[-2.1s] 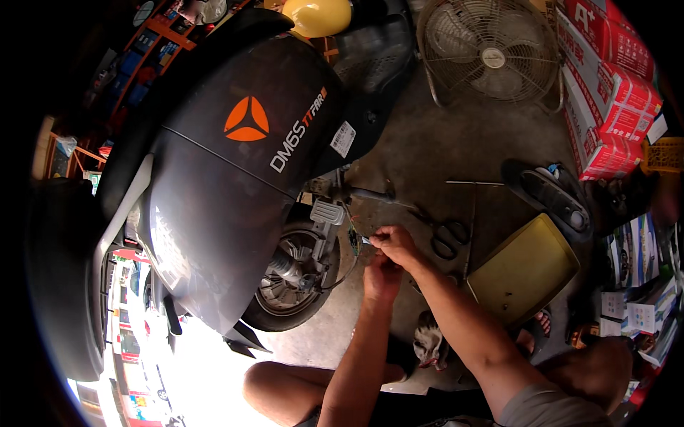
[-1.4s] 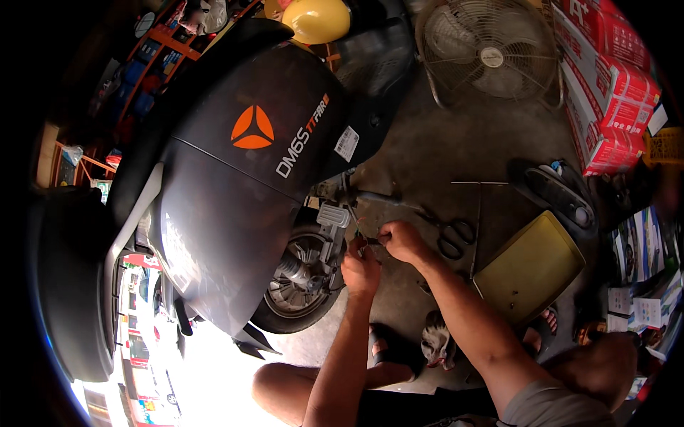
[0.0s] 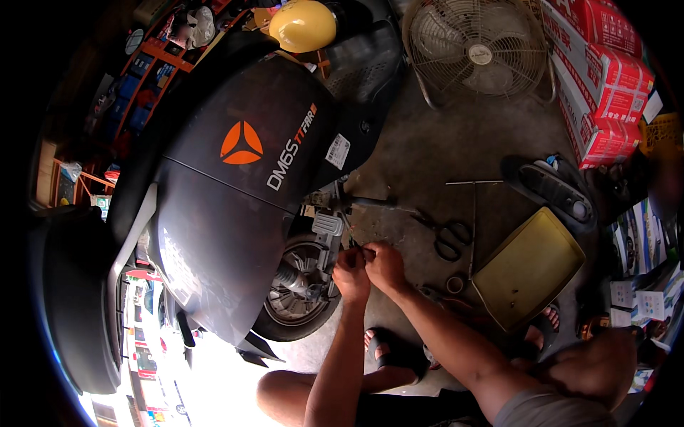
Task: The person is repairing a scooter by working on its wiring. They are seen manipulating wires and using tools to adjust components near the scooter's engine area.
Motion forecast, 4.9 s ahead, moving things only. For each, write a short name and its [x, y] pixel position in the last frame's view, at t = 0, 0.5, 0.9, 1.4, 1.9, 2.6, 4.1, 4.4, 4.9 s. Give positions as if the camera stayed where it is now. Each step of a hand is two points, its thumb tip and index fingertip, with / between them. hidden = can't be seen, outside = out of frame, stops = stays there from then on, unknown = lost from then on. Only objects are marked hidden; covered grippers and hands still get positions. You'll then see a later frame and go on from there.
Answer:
strip of black electrical tape: [366, 252] [360, 256] [360, 256] [359, 250] [364, 243] [370, 236] [369, 237] [371, 241] [368, 249]

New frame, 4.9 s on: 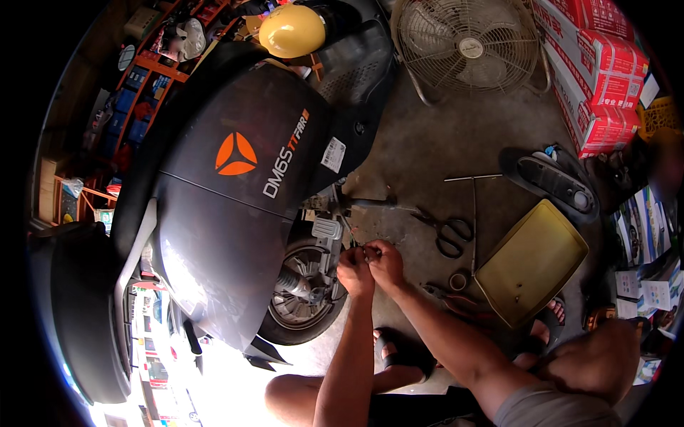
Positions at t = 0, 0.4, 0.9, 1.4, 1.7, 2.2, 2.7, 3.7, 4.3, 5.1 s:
strip of black electrical tape: [369, 250] [359, 247] [357, 253] [363, 240] [367, 237] [367, 236] [368, 239] [358, 245] [357, 250] [358, 251]
left hand: [359, 250]/[357, 250] [360, 257]/[357, 255] [351, 257]/[350, 253] [352, 255]/[353, 249] [358, 252]/[358, 248] [360, 247]/[358, 248] [360, 246]/[358, 250] [360, 255]/[356, 253] [351, 252]/[350, 250] [352, 251]/[343, 253]

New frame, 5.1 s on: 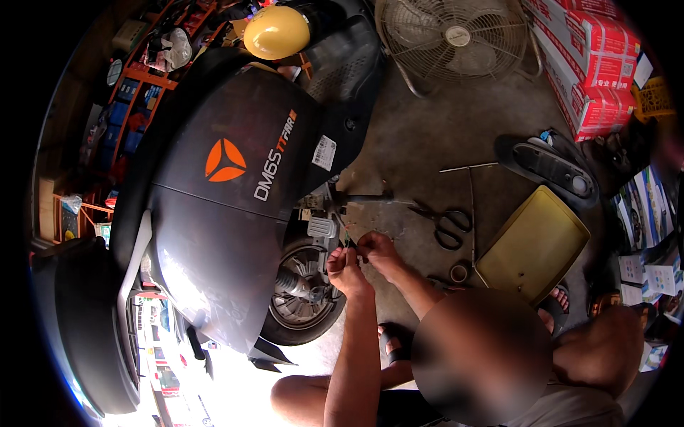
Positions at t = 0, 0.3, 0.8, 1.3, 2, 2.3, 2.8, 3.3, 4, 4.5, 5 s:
left hand: [350, 249]/[341, 251] [355, 249]/[345, 247] [356, 250]/[347, 246] [360, 248]/[354, 243] [360, 244]/[359, 244] [362, 238]/[356, 245] [359, 240]/[355, 246] [357, 242]/[354, 246] [359, 253]/[353, 250] [346, 252]/[346, 249] [351, 250]/[351, 249]
right hand: [357, 248]/[359, 246] [359, 249]/[359, 245] [357, 238]/[360, 241] [365, 237]/[368, 240] [369, 245]/[368, 248] [369, 246]/[368, 250] [368, 248]/[365, 253] [376, 250]/[377, 246] [360, 246]/[361, 248] stops

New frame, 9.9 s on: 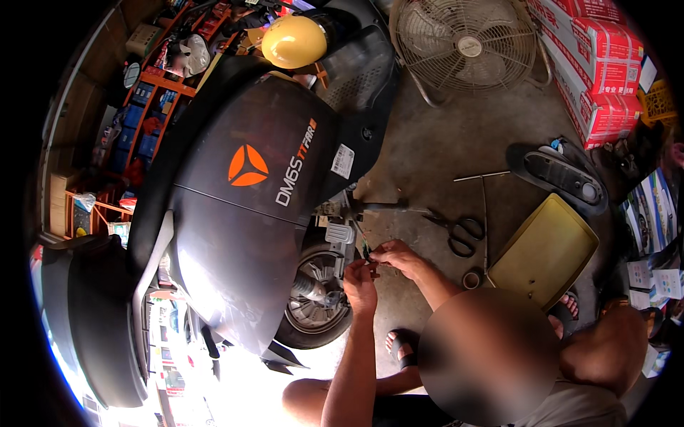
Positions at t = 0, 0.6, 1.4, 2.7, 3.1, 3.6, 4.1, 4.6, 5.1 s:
left hand: [364, 267]/[364, 262] [371, 265]/[369, 261] [371, 270]/[372, 267] [365, 271]/[361, 268] [368, 267]/[361, 260] [366, 262]/[361, 254] [377, 249]/[368, 252] [367, 246]/[371, 248] [361, 246]/[369, 247]
right hand: [370, 256]/[371, 258] [381, 250]/[380, 253] [372, 254]/[372, 259] [370, 253]/[375, 257] [368, 256]/[375, 258] [373, 248]/[373, 251] [380, 263]/[382, 268] [378, 252]/[379, 256] [374, 250]/[375, 254]

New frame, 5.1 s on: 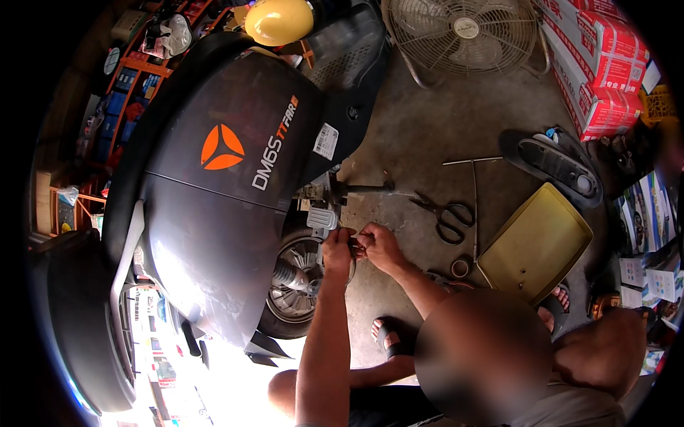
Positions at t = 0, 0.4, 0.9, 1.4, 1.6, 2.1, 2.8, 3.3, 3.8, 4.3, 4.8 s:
left hand: [345, 231]/[353, 233] [361, 242]/[355, 232] [362, 242]/[357, 236] [359, 242]/[355, 232] [357, 241]/[354, 232] stops
right hand: [359, 235]/[360, 239] [365, 232]/[368, 232] [347, 216]/[353, 212] [363, 226]/[364, 228] [363, 230]/[367, 236] [357, 234]/[355, 237] [357, 235]/[357, 237] [358, 236]/[357, 237] [357, 236]/[362, 237] [359, 233]/[361, 238] [366, 238]/[359, 230]

